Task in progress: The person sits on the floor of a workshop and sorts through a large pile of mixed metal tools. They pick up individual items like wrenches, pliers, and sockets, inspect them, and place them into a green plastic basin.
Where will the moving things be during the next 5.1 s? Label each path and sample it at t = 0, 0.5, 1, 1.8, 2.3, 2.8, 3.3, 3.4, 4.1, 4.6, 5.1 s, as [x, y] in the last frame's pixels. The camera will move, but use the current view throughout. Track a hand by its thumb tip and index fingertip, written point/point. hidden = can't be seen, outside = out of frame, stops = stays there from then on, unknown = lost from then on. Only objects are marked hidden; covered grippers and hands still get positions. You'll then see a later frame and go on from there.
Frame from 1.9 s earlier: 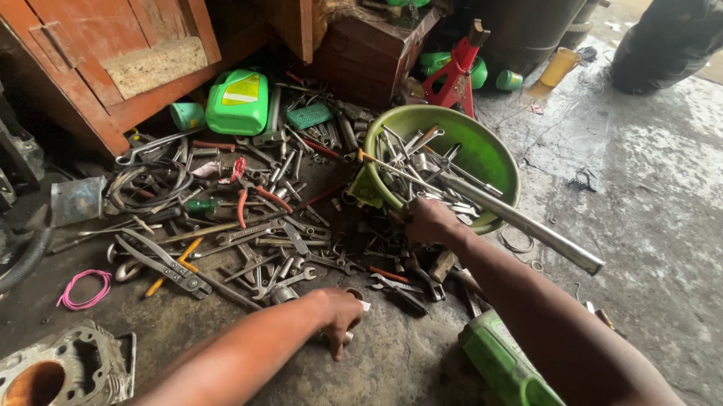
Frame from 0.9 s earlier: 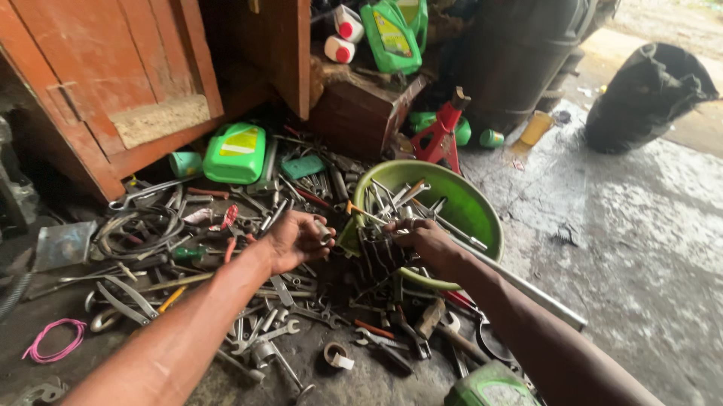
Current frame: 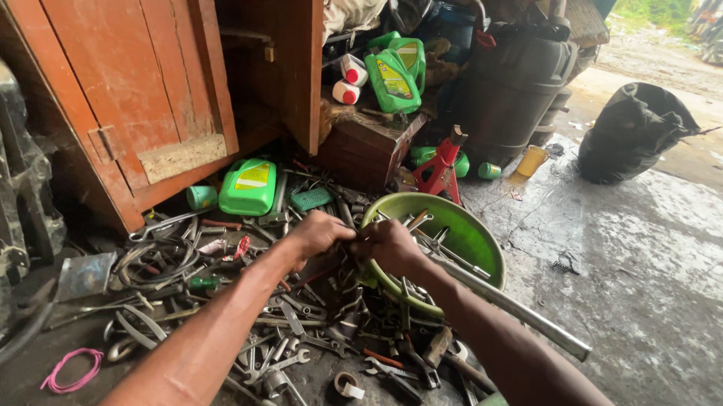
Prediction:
dark striped rag: [352, 284] [391, 280] [389, 285] [371, 294] [370, 295] [375, 302] [361, 303] [362, 302] [379, 276] [441, 303] [440, 332]
chrome socket: [336, 242] [335, 227] [353, 242] [364, 250] [371, 255] [367, 261] [362, 268] [362, 272] [397, 252] [417, 241] [417, 241]
left hand: [347, 237]/[349, 241] [333, 210]/[339, 217] [355, 220]/[360, 234] [376, 225]/[373, 246] [382, 246]/[392, 263] [380, 247]/[359, 274] [367, 260]/[350, 272] [364, 270]/[351, 273] [385, 238]/[360, 254] [379, 253]/[361, 254] [364, 289]/[351, 296]
right hand: [354, 249]/[355, 245] [387, 226]/[382, 231] [396, 238]/[401, 232] [397, 201]/[395, 211] [394, 205]/[391, 209] [407, 196]/[386, 216] [369, 324]/[388, 324] [377, 328]/[390, 324] [396, 200]/[405, 218] [434, 241]/[434, 248] [424, 299]/[414, 290]

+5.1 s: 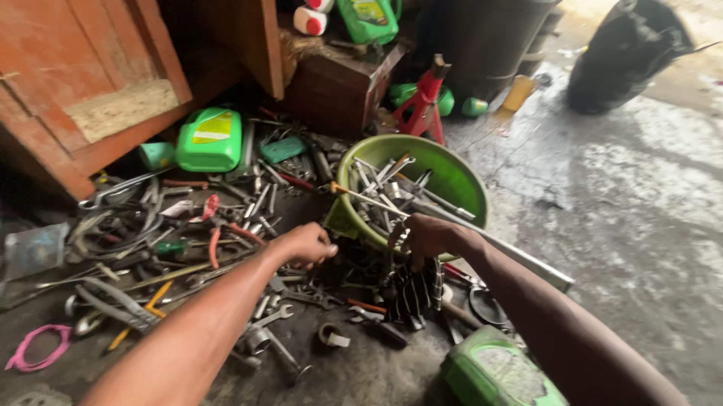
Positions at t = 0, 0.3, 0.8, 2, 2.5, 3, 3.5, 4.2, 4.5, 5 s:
dark striped rag: [415, 288] [397, 284] [367, 281] [319, 252] [327, 243] [376, 241] [372, 234] [367, 239] [372, 245] [406, 198]
small L-shaped hex key: hidden hidden [308, 288] [305, 228] [314, 214] [328, 202] [299, 208] [330, 216] [346, 219] [312, 157]
left hand: [333, 250]/[320, 258] [286, 279]/[277, 275] [297, 288]/[311, 277] [308, 239]/[314, 240] [306, 225]/[315, 236] [304, 205]/[311, 214] [297, 204]/[300, 204] [327, 214]/[328, 215] [338, 225]/[341, 235] [313, 182]/[319, 181]
right hand: [396, 256]/[385, 248] [398, 266]/[396, 257] [363, 271]/[361, 259] [315, 240]/[326, 234] [327, 224]/[329, 219] [361, 210]/[367, 200] [375, 181]/[367, 201] [356, 196]/[360, 219] [353, 196]/[365, 222] [426, 164]/[406, 171]

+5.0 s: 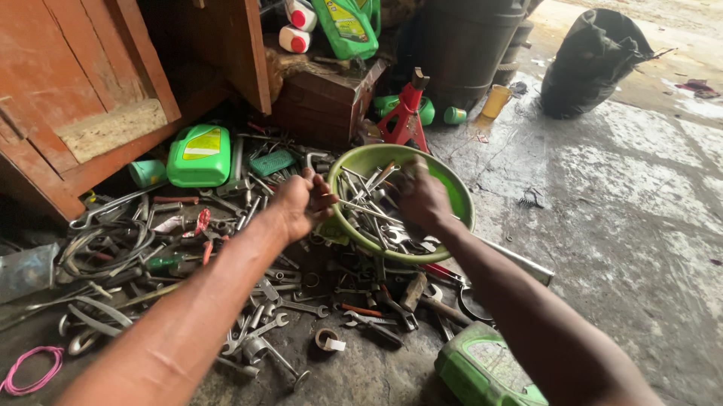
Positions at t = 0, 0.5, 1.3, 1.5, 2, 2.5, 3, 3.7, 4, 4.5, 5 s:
dark striped rag: [401, 197] [433, 278] [409, 296] [410, 298] [410, 300] [413, 305] [421, 290] [368, 252] [338, 231] [340, 241] [332, 226]
handful of small metal sockets: hidden hidden hidden hidden hidden hidden [364, 281] [300, 225] [310, 245] [322, 244] hidden
left hand: [314, 184]/[320, 182] [404, 199]/[382, 200] [385, 306]/[383, 272] [387, 302]/[384, 276] [379, 295]/[382, 275] [377, 300]/[381, 277] [362, 294]/[366, 271] [300, 237]/[290, 205] [307, 253]/[317, 208] [323, 247]/[323, 231] [299, 218]/[302, 198]
right hand: [418, 166]/[401, 172] [420, 248]/[429, 234] [416, 294]/[420, 291] [413, 297]/[418, 289] [411, 297]/[420, 291] [408, 300]/[416, 294] [405, 270]/[411, 268] [357, 221]/[357, 216] [355, 197]/[350, 193] [348, 214]/[337, 200] [349, 198]/[342, 205]

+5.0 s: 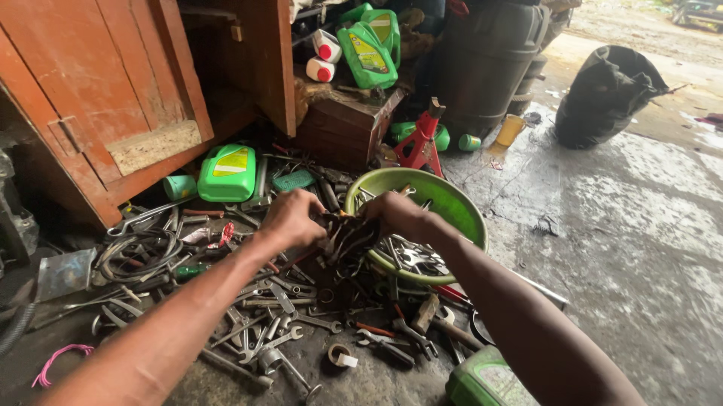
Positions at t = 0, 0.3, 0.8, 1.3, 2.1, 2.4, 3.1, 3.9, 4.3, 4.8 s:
dark striped rag: [348, 240] [351, 273] [350, 254] [360, 257] [344, 245] [320, 256] [324, 219] [347, 253] [343, 249] [320, 253]
handful of small metal sockets: hidden hidden hidden [328, 210] [320, 257] hidden hidden hidden hidden hidden
left hand: [316, 232]/[320, 213] [308, 219]/[312, 200] [324, 206]/[324, 191] [325, 228]/[327, 170] [317, 244]/[315, 250] [338, 242]/[357, 258] [328, 215]/[353, 222] [332, 218]/[371, 231] [322, 209]/[371, 224] [300, 197]/[346, 208]
right hand: [365, 214]/[358, 221] [362, 241]/[347, 232] [362, 227]/[352, 238] [374, 235]/[361, 240] [359, 219]/[353, 233] [306, 224]/[310, 227] [338, 215]/[347, 222] [349, 204]/[337, 217] [348, 194]/[333, 209] [319, 199]/[306, 208]

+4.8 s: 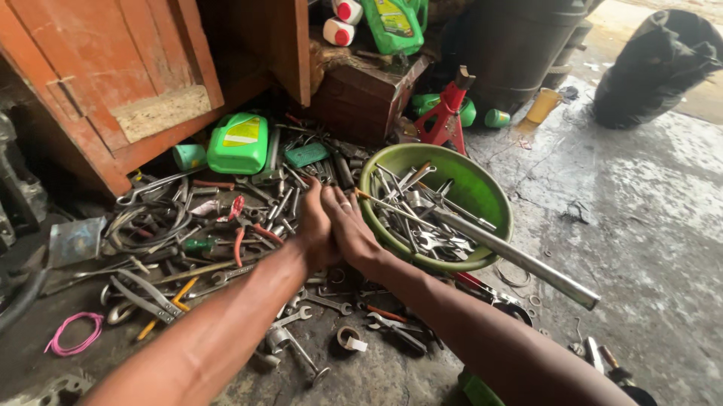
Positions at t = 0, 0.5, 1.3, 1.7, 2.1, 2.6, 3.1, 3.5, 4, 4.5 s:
dark striped rag: [334, 239] [351, 237] [373, 249] [348, 252] [345, 246] [344, 232] [357, 234] [360, 218] [343, 223] [294, 237]
handful of small metal sockets: hidden hidden hidden hidden hidden hidden [349, 227] [374, 243] [378, 250] [464, 231]
left hand: [314, 177]/[364, 191] [334, 192]/[372, 202] [363, 217]/[369, 226] [352, 230]/[348, 234] [349, 231]/[354, 221] [350, 215]/[348, 217] [341, 208]/[354, 211] [354, 218]/[367, 240] [332, 219]/[335, 211] [274, 209]/[289, 213]
right hand: [335, 180]/[321, 188] [341, 160]/[338, 176] [376, 198]/[378, 216] [340, 245]/[350, 233] [339, 250]/[355, 219] [336, 249]/[347, 214] [381, 224]/[378, 214] [380, 221]/[361, 237] [385, 233]/[377, 244] [462, 235]/[457, 236]

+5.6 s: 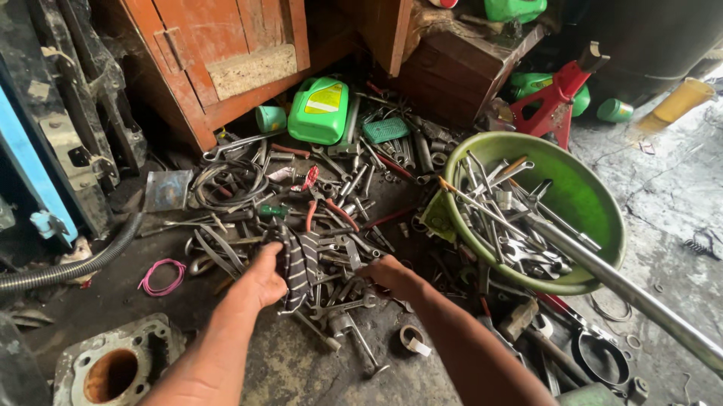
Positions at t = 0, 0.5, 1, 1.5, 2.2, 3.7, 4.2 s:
dark striped rag: [296, 265] [330, 247] [376, 232] [391, 237] [390, 232] [335, 182] [327, 182]
flat steel blade: [352, 253] [354, 233] [393, 207] [360, 269] [432, 193] [368, 225] [367, 223]
left hand: [281, 242]/[294, 245] [320, 230]/[331, 231] [350, 212]/[362, 216] [371, 198]/[382, 207] [366, 203]/[378, 214] [350, 192]/[343, 192] [338, 197]/[336, 196]
right hand: [358, 272]/[369, 283] [374, 262]/[379, 266] [397, 197]/[398, 200] [402, 194]/[406, 210] [464, 158]/[473, 171] [397, 251]/[412, 252] [377, 243]/[386, 272]

